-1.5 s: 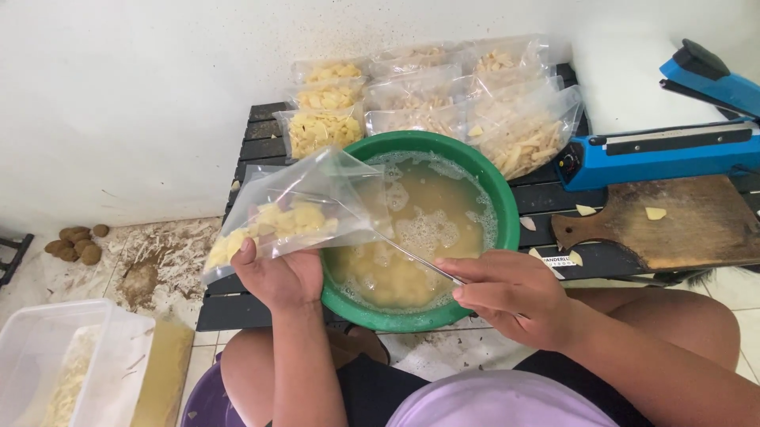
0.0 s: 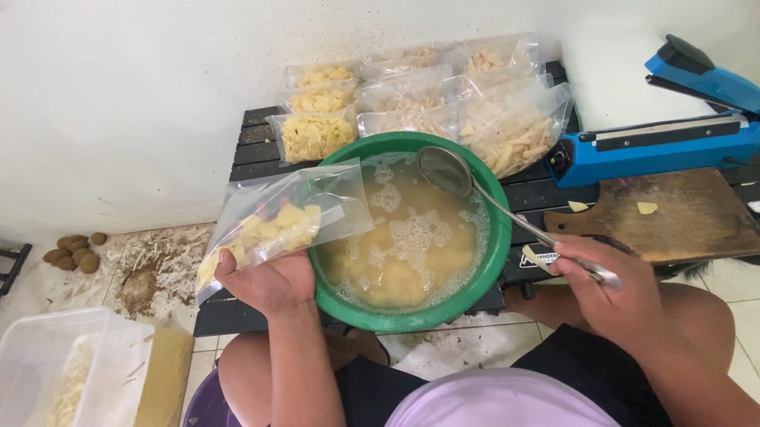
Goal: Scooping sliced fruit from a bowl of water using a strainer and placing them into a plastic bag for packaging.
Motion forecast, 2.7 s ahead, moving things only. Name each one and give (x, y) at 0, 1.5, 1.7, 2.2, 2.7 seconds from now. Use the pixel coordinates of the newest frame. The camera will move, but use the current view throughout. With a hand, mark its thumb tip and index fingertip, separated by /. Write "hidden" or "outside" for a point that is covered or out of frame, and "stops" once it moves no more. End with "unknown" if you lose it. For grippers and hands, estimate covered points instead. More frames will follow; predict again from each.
long-handled metal strainer: (503, 210) (488, 222) (478, 232) (476, 232) (474, 245)
right hand: (564, 264)/(559, 250) (564, 243)/(557, 241) (548, 252)/(542, 253) (562, 238)/(560, 239) (569, 290)/(559, 276)

